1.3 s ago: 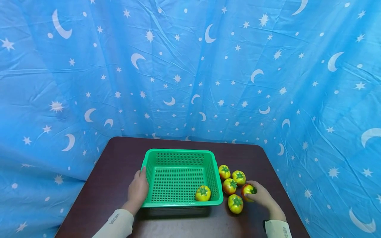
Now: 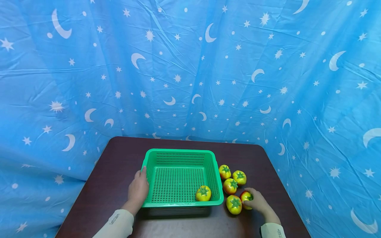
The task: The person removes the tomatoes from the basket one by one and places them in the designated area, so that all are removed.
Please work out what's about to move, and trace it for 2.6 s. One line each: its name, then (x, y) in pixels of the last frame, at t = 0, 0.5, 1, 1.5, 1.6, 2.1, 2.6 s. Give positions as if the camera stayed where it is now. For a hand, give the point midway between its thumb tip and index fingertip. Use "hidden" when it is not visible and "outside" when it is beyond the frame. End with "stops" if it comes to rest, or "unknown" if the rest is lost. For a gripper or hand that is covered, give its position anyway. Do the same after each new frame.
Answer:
right hand: (240, 197) (239, 195) (241, 192) (241, 178) (239, 174) (217, 164) (196, 170)

